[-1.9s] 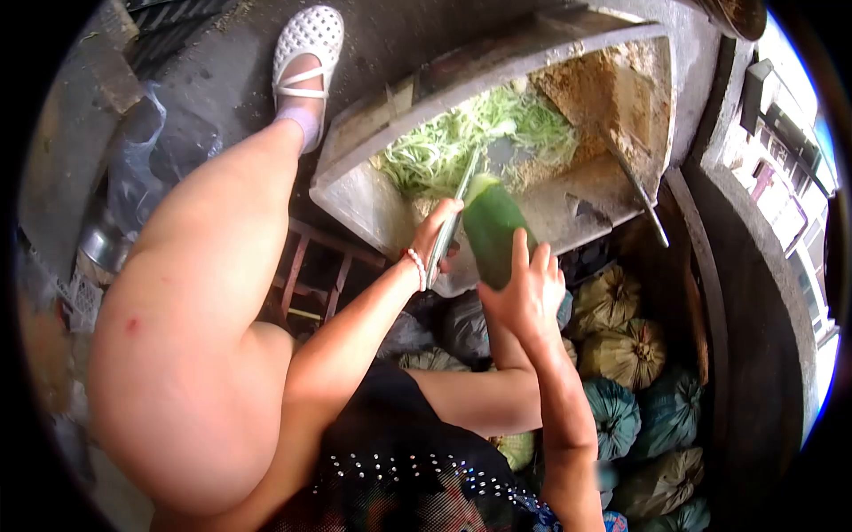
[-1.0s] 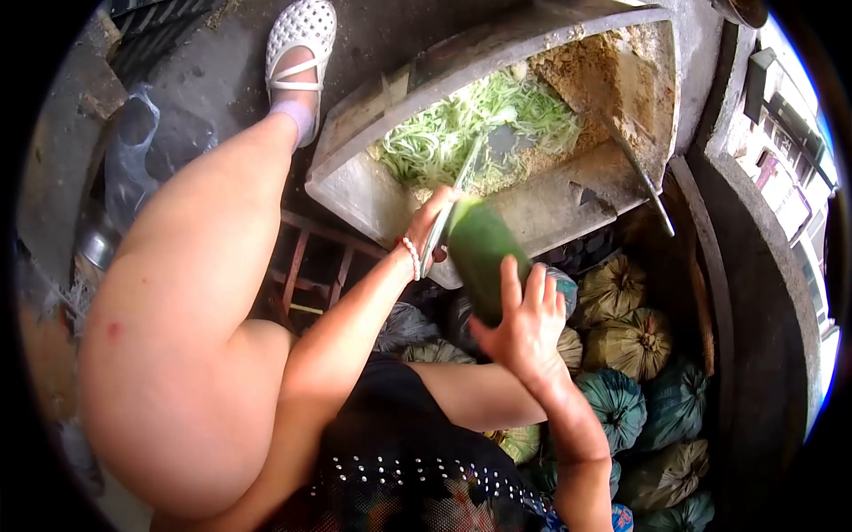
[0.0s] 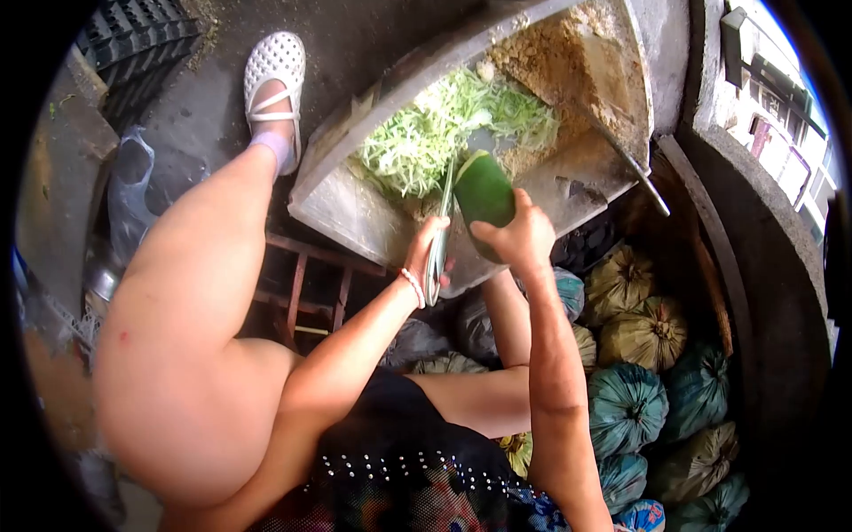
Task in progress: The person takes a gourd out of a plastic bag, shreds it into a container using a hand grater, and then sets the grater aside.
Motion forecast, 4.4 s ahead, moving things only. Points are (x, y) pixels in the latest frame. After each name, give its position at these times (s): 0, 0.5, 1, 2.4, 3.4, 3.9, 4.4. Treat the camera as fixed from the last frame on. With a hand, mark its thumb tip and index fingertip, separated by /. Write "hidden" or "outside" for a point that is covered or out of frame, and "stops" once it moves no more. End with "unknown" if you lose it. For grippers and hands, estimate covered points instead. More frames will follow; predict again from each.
green gourd: (485, 199) (495, 184) (501, 228) (483, 198) (472, 233) (460, 255) (473, 206)
pale green hand grater: (441, 229) (449, 226) (444, 210) (437, 210) (431, 209) (433, 204) (428, 214)
left hand: (438, 214)/(450, 234) (439, 207)/(462, 225) (434, 195)/(456, 208) (429, 196)/(444, 214) (424, 193)/(451, 206) (425, 192)/(455, 200) (427, 202)/(447, 219)
right hand: (479, 226)/(519, 192) (482, 211)/(522, 195) (494, 281)/(535, 230) (473, 248)/(516, 207) (471, 288)/(513, 225) (466, 303)/(506, 235) (471, 256)/(508, 206)

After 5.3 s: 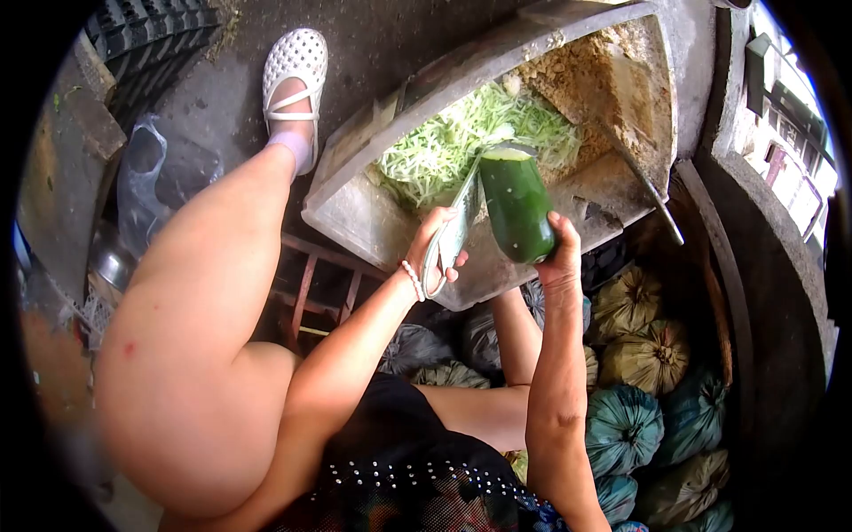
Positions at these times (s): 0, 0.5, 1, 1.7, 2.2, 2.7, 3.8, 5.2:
green gourd: (516, 203) (522, 193) (516, 197) (496, 219) (512, 200) (529, 162) (505, 206) (555, 300)
pale green hand grater: (454, 223) (456, 224) (456, 221) (449, 234) (456, 226) (456, 224) (455, 221) (487, 306)
left hand: (449, 207)/(464, 224) (445, 202)/(469, 217) (441, 200)/(468, 216) (448, 206)/(473, 221) (448, 208)/(467, 227) (448, 205)/(468, 227) (445, 203)/(470, 220) (499, 305)/(491, 298)
right hand: (554, 214)/(534, 209) (520, 213)/(554, 195) (503, 223)/(546, 206) (485, 258)/(544, 225) (493, 226)/(542, 208) (495, 181)/(554, 180) (489, 250)/(539, 211) (507, 337)/(564, 310)

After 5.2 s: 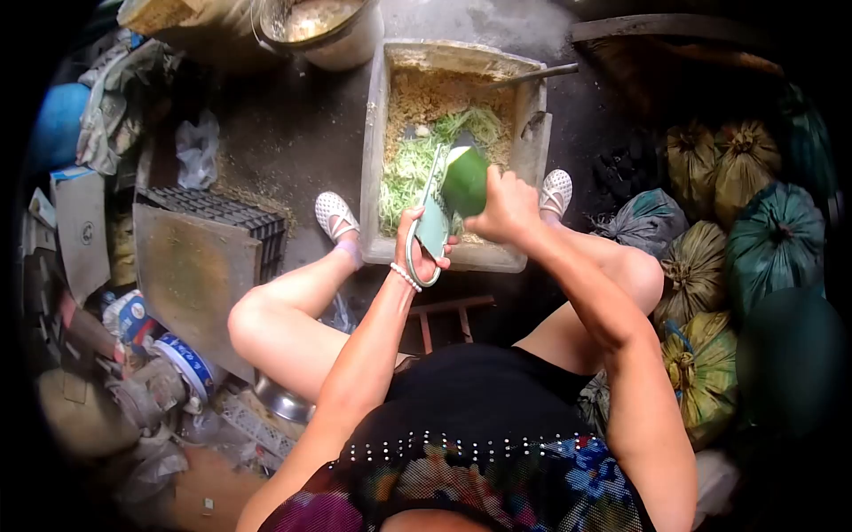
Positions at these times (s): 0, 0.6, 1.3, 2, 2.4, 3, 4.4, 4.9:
green gourd: (466, 181) (478, 224) (496, 214) (490, 202) (490, 234) (460, 288) (474, 337) (425, 375)
pale green hand grater: (431, 217) (427, 217) (423, 197) (414, 209) (300, 222) (197, 302) (238, 259) (200, 311)
left hand: (416, 205)/(445, 216) (436, 202)/(455, 218) (414, 194)/(444, 206) (385, 215)/(437, 210) (240, 283)/(303, 215) (251, 403)/(173, 380) (239, 341)/(255, 312) (208, 324)/(207, 339)
right hand: (465, 225)/(495, 183) (467, 263)/(499, 213) (480, 251)/(516, 205) (473, 217)/(505, 188) (513, 208)/(500, 204) (504, 247)/(480, 234) (551, 298)/(509, 275) (493, 355)/(461, 304)

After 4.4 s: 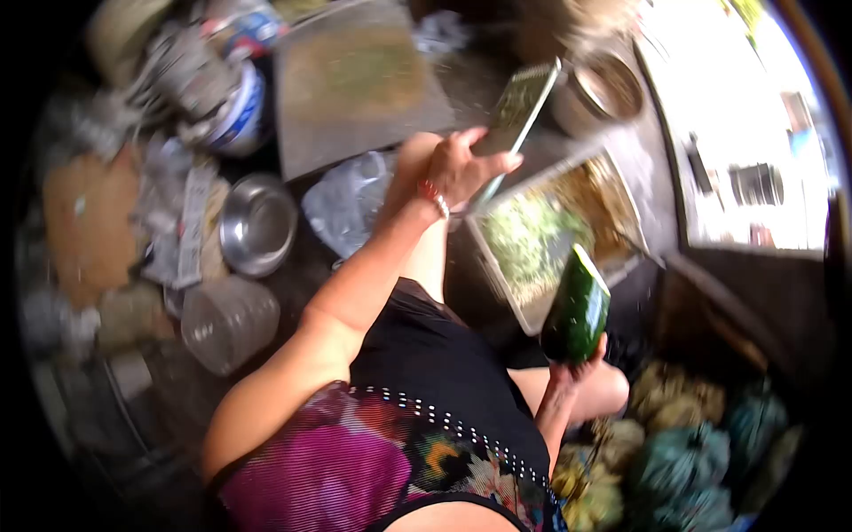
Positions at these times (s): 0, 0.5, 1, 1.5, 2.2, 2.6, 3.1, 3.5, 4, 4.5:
green gourd: (576, 309) (545, 299) (308, 253) (278, 259) (261, 202) (261, 202) (261, 202) (261, 202) (261, 202) hidden
pale green hand grater: (514, 126) (341, 93) (342, 109) (342, 109) (342, 109) (342, 109) (342, 109) (342, 109) (342, 109) outside
left hand: (509, 151)/(497, 155) (360, 106)/(323, 110) (301, 271)/(344, 235) (263, 247)/(276, 244) (286, 209)/(286, 210) (342, 118)/(300, 121) (333, 119)/(321, 124) (365, 118)/(340, 121) (420, 124)/(407, 121) outside
right hand: (603, 335)/(586, 307) (596, 319)/(578, 289) (353, 284)/(370, 235) (524, 253)/(514, 247) (570, 328)/(555, 331) (582, 302)/(576, 311) (586, 290)/(582, 297) (591, 293)/(590, 303) (610, 284)/(606, 290) (625, 184)/(621, 194)

